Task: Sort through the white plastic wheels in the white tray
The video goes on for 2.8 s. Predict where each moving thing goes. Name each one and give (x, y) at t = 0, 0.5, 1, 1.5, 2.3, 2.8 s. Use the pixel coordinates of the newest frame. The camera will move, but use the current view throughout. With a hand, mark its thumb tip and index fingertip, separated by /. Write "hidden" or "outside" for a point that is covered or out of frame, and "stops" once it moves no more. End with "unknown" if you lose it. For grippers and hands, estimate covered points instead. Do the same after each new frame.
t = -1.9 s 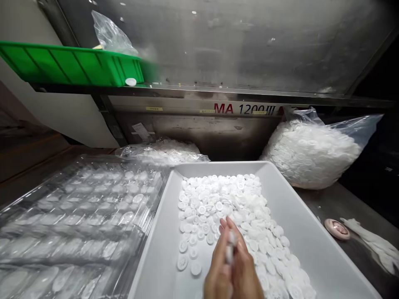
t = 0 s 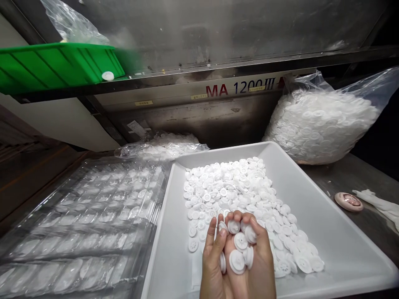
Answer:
handful of white plastic wheels: (237, 247) (237, 246) (244, 248) (239, 247) (229, 261) (224, 252)
left hand: (225, 230)/(214, 219) (219, 233)/(216, 224) (243, 246)/(230, 232) (222, 239)/(219, 226) (228, 247)/(229, 225) (220, 241)/(222, 216)
right hand: (251, 218)/(248, 225) (255, 214)/(253, 225) (260, 214)/(256, 228) (259, 212)/(253, 219) (238, 244)/(226, 230) (235, 271)/(221, 260)

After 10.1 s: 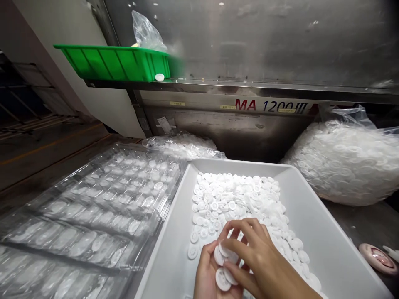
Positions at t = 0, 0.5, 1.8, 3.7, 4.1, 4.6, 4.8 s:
handful of white plastic wheels: (225, 264) (226, 265) (226, 265) (216, 260) (215, 258) (215, 260) (216, 262)
left hand: (221, 239)/(227, 224) (223, 241)/(230, 229) (218, 247)/(228, 228) (208, 256)/(211, 222) (207, 256)/(205, 227) (206, 261)/(211, 223) (207, 262)/(212, 226)
right hand: (231, 258)/(223, 254) (239, 264)/(225, 254) (244, 246)/(239, 244) unknown

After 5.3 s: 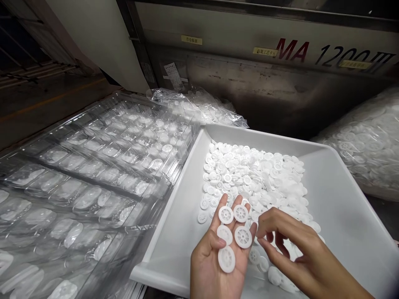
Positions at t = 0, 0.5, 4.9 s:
handful of white plastic wheels: (232, 235) (233, 235) (272, 265)
left hand: (223, 236)/(225, 199) (225, 236)/(224, 200) (275, 271)/(273, 226)
right hand: (266, 242)/(259, 243) (266, 246)/(258, 247) (295, 234)/(258, 194)

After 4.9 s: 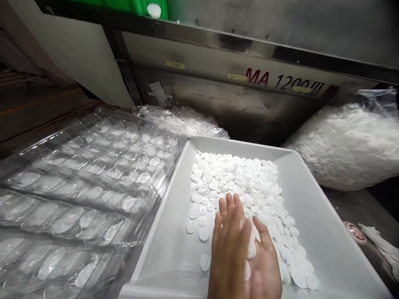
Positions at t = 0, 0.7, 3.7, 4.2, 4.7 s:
handful of white plastic wheels: (250, 252) (262, 270) hidden hidden hidden
handful of white plastic wheels: hidden hidden hidden (229, 262) (229, 254)
left hand: (253, 257)/(247, 218) (220, 248)/(213, 214) unknown
right hand: (267, 224)/(237, 195) (272, 255)/(256, 210) (259, 248)/(248, 242) (236, 275)/(228, 252) (222, 249)/(218, 234)

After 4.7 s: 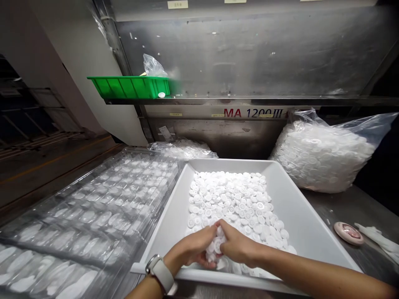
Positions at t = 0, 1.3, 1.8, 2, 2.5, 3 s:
handful of white plastic wheels: (216, 247) (192, 228) (198, 229) (195, 225) (202, 230) (208, 229)
left hand: (220, 225)/(223, 228) (190, 218)/(192, 205) (200, 216)/(204, 208) unknown
right hand: (209, 240)/(208, 233) (203, 231)/(201, 225) (202, 226)/(196, 208) (200, 220)/(195, 207) (209, 229)/(201, 216) (212, 205)/(213, 220)

